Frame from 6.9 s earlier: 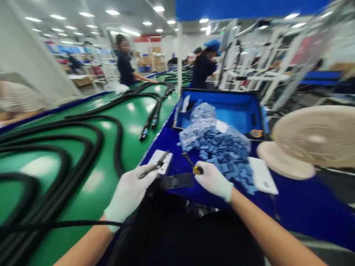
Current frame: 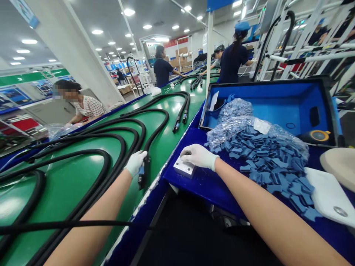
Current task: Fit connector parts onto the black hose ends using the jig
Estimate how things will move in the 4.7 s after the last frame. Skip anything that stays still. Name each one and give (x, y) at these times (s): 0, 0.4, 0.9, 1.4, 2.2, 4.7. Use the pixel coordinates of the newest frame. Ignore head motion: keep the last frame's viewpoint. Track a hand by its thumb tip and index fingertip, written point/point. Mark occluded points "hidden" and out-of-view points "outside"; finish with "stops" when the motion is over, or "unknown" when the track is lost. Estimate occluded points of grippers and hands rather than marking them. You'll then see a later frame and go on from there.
black corrugated hose: (158, 131) (172, 135) stops
black corrugated hose: (142, 134) (138, 142) (139, 160) hidden (170, 157) (178, 152)
small blue connector part: (141, 171) (152, 170) (152, 170) hidden hidden hidden
left hand: (152, 151)/(153, 153) (127, 181)/(125, 174) (119, 208)/(116, 204) (148, 171)/(150, 172) (180, 192)/(185, 194) (197, 160)/(199, 157)
right hand: (183, 159)/(181, 160) (183, 161)/(181, 161) (184, 164)/(182, 162) (144, 209)/(148, 184) (202, 203)/(183, 194) (206, 179)/(206, 182)

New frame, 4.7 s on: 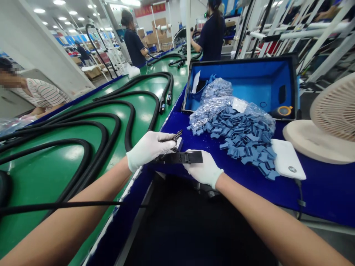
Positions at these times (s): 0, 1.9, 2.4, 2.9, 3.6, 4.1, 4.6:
black corrugated hose: (129, 129) (136, 134) (190, 154) (126, 138) (125, 87) (127, 84) (128, 88)
small blue connector part: hidden hidden hidden hidden (209, 135) (155, 137) (143, 138)
left hand: (176, 143)/(179, 140) (181, 167)/(189, 158) (218, 158)/(215, 139) (151, 147)/(154, 143) (158, 119)/(158, 117) (160, 123)/(161, 121) (149, 114)/(146, 109)
right hand: (187, 162)/(187, 164) (185, 181)/(187, 156) (185, 172)/(192, 152) (172, 181)/(175, 169) (208, 136)/(207, 132) (159, 142)/(164, 144) (155, 146)/(162, 146)

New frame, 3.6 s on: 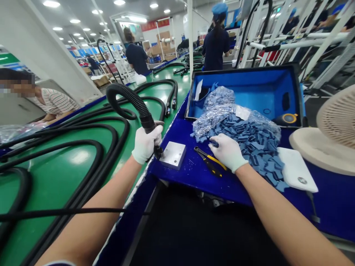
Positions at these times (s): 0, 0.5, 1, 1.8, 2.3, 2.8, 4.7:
black corrugated hose: (133, 98) (134, 95) (134, 99) (153, 122) stops
black corrugated hose: (125, 133) (125, 133) (125, 133) (125, 133) (120, 146) (127, 140) (148, 131)
small blue connector part: (213, 143) (160, 146) (150, 148) (134, 161) (140, 158) stops
left hand: (163, 128)/(163, 125) (165, 131)/(165, 129) (154, 124)/(152, 119) (147, 142)/(145, 140) (91, 204)/(75, 196) (99, 189)/(86, 187) (181, 155)/(182, 155)
right hand: (212, 144)/(211, 140) (163, 150)/(168, 152) (159, 154)/(166, 154) (168, 152)/(166, 152) (170, 154)/(167, 154) (169, 156)/(167, 155) (207, 169)/(207, 163)

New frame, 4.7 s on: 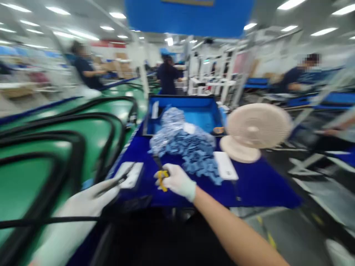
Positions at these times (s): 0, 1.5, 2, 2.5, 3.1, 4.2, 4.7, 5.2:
black corrugated hose: (78, 163) (51, 173) (69, 174) (68, 168) (70, 176) (36, 162) (71, 126) (79, 127)
yellow-handled pliers: (161, 173) (139, 194) (142, 187) (157, 172) (166, 182) stops
left hand: (126, 179)/(130, 179) (114, 178)/(128, 172) (130, 176)/(131, 170) (129, 165)/(132, 168) (135, 195)/(147, 187) (84, 176)/(87, 175) (109, 152)/(108, 147) (113, 155)/(111, 154)
right hand: (158, 186)/(159, 180) (150, 202)/(143, 203) (149, 194)/(148, 195) (161, 187)/(158, 177) (141, 204)/(141, 174) (154, 164)/(157, 161) (153, 161)/(159, 159) (157, 161)/(157, 157)

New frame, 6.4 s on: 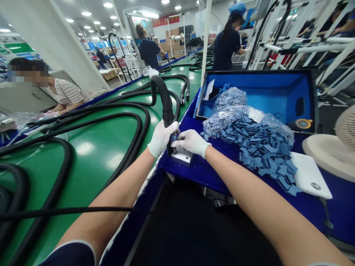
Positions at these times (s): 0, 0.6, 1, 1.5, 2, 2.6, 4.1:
black corrugated hose: (164, 92) (155, 120) stops
black corrugated hose: (145, 129) (142, 134) (114, 131) (141, 128) (147, 129) (151, 124) (163, 130)
yellow-handled pliers: (224, 164) (224, 164) (224, 164) (224, 164) (215, 157) (196, 164) (231, 163)
small blue connector part: (174, 138) (144, 161) (144, 161) hidden hidden hidden hidden
left hand: (178, 122)/(177, 123) (128, 181)/(125, 175) (102, 155)/(115, 151) (163, 173)/(171, 167) (178, 157)/(178, 149) (183, 155)/(182, 148) (195, 144)/(197, 139)
right hand: (172, 145)/(178, 147) (178, 147)/(177, 147) (147, 183)/(137, 176) (180, 197)/(178, 186) (223, 166)/(224, 166) (203, 173)/(186, 165) (201, 200)/(199, 164)

